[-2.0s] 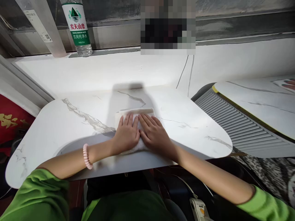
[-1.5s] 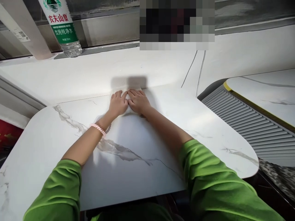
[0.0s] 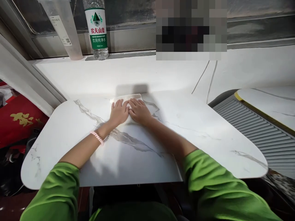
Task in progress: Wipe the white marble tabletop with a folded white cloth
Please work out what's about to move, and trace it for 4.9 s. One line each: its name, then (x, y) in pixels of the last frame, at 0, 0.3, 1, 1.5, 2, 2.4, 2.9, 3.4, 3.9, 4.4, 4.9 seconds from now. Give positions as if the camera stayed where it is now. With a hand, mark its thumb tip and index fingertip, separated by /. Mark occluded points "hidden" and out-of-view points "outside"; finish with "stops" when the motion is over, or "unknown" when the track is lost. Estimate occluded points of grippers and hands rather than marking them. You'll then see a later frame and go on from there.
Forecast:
folded white cloth: (129, 109) (127, 100) (127, 141) (107, 126) (106, 101) (104, 118) (85, 155) (90, 106) (88, 114) (62, 149) (75, 118)
left hand: (127, 107)/(128, 102) (125, 97)/(127, 94) (125, 143)/(127, 131) (103, 127)/(106, 119) (103, 100)/(106, 96) (101, 117)/(103, 110) (82, 156)/(85, 142) (88, 106)/(91, 101) (85, 112)/(88, 106) (58, 148)/(66, 136) (72, 117)/(75, 111)
right hand: (130, 109)/(128, 102) (128, 100)/(126, 95) (127, 146)/(127, 130) (107, 129)/(106, 119) (107, 102)/(105, 98) (105, 118)/(104, 110) (84, 158)/(85, 141) (90, 107)/(91, 101) (87, 114)/(88, 106) (59, 152)/(65, 135) (75, 118)/(76, 112)

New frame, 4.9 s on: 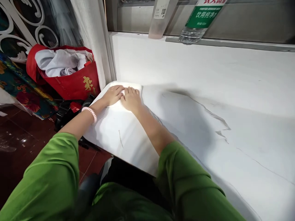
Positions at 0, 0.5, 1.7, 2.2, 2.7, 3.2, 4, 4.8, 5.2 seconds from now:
folded white cloth: (123, 96) (129, 89) (158, 98) (163, 96) (187, 167) (195, 120) (206, 123) outside (290, 124)
left hand: (121, 94)/(125, 89) (127, 87)/(132, 84) (157, 95)/(160, 91) (161, 93)/(164, 89) (190, 170)/(190, 149) (194, 118)/(197, 109) (207, 122)/(207, 111) outside outside/(294, 113)
right hand: (123, 96)/(124, 90) (129, 89)/(130, 84) (161, 98)/(159, 92) (166, 96)/(164, 89) (192, 173)/(187, 149) (200, 120)/(197, 109) (213, 123)/(207, 111) outside outside/(291, 111)

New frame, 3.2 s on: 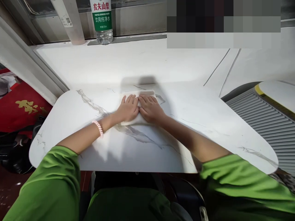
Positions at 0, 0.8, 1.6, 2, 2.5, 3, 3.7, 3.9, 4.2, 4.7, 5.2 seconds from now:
folded white cloth: (139, 107) (146, 107) (209, 117) (192, 89) (185, 104) (173, 141) (163, 90) (162, 92) (160, 111) (150, 132) (142, 93)
left hand: (137, 107)/(138, 98) (145, 106)/(144, 98) (213, 119)/(207, 107) (193, 86)/(191, 80) (187, 103)/(184, 94) (178, 143)/(175, 126) (162, 87)/(163, 81) (161, 91)/(161, 84) (160, 110)/(159, 100) (152, 134)/(152, 118) (140, 91)/(141, 83)
right hand: (140, 107)/(137, 99) (148, 106)/(144, 97) (215, 118)/(204, 104) (196, 87)/(189, 80) (188, 105)/(186, 94) (181, 143)/(175, 124) (165, 87)/(160, 82) (165, 91)/(160, 83) (162, 111)/(159, 99) (153, 133)/(150, 117) (143, 89)/(142, 83)

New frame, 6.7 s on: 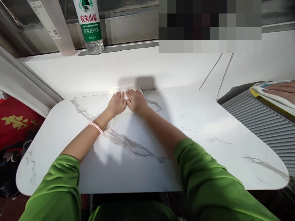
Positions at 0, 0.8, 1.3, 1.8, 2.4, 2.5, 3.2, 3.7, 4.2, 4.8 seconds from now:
folded white cloth: (126, 99) (123, 134) (116, 106) (115, 105) (109, 133) (107, 128) (101, 104) (87, 163) (84, 123) (85, 109)
left hand: (125, 100)/(122, 93) (122, 138)/(120, 123) (115, 108)/(114, 99) (115, 107)/(113, 99) (108, 137)/(106, 123) (106, 132)/(104, 119) (99, 105)/(99, 98) (85, 170)/(85, 149) (80, 123)/(82, 114) (82, 110)/(83, 102)
right hand: (128, 99)/(126, 92) (124, 137)/(123, 121) (117, 107)/(116, 98) (117, 106)/(114, 98) (111, 134)/(109, 122) (109, 129)/(106, 118) (102, 104)/(100, 97) (87, 168)/(85, 148) (82, 124)/(82, 114) (84, 110)/(84, 102)

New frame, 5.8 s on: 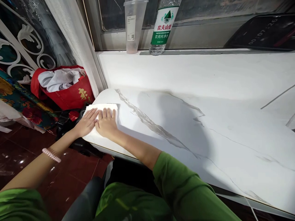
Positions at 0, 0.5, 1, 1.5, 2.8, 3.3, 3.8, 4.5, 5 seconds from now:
folded white cloth: (99, 121) (113, 97) (115, 103) (126, 134) (152, 124) (158, 123) (160, 96) (196, 143) (197, 116)
left hand: (96, 120)/(99, 112) (111, 96)/(114, 91) (113, 104)/(114, 97) (126, 136)/(127, 124) (152, 127)/(151, 114) (160, 125)/(159, 114) (159, 97)/(159, 89) (204, 148)/(197, 129) (199, 117)/(195, 106)
right hand: (96, 121)/(101, 110) (112, 96)/(115, 90) (115, 104)/(115, 96) (127, 137)/(126, 123) (154, 127)/(153, 116) (162, 126)/(159, 114) (163, 97)/(160, 90) (207, 148)/(198, 130) (202, 117)/(196, 107)

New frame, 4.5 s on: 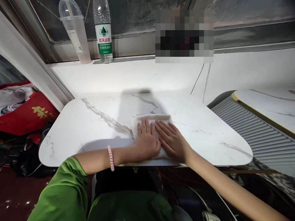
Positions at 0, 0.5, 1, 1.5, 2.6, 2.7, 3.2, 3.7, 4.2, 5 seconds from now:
folded white cloth: (153, 136) (151, 112) (147, 101) (198, 137) (179, 96) (178, 99) (168, 133) (151, 104) (148, 100) (137, 124)
left hand: (159, 138)/(152, 123) (152, 112)/(149, 104) (147, 100)/(144, 94) (204, 138)/(193, 122) (179, 96)/(175, 90) (179, 98)/(174, 92) (171, 137)/(167, 122) (151, 105)/(150, 97) (148, 98)/(147, 92) (137, 126)/(136, 116)
right hand: (160, 138)/(152, 124) (154, 112)/(150, 104) (149, 100)/(146, 95) (205, 135)/(192, 124) (180, 96)/(175, 91) (180, 98)/(174, 92) (172, 137)/(167, 122) (154, 104)/(151, 98) (151, 98)/(148, 93) (139, 127)/(136, 116)

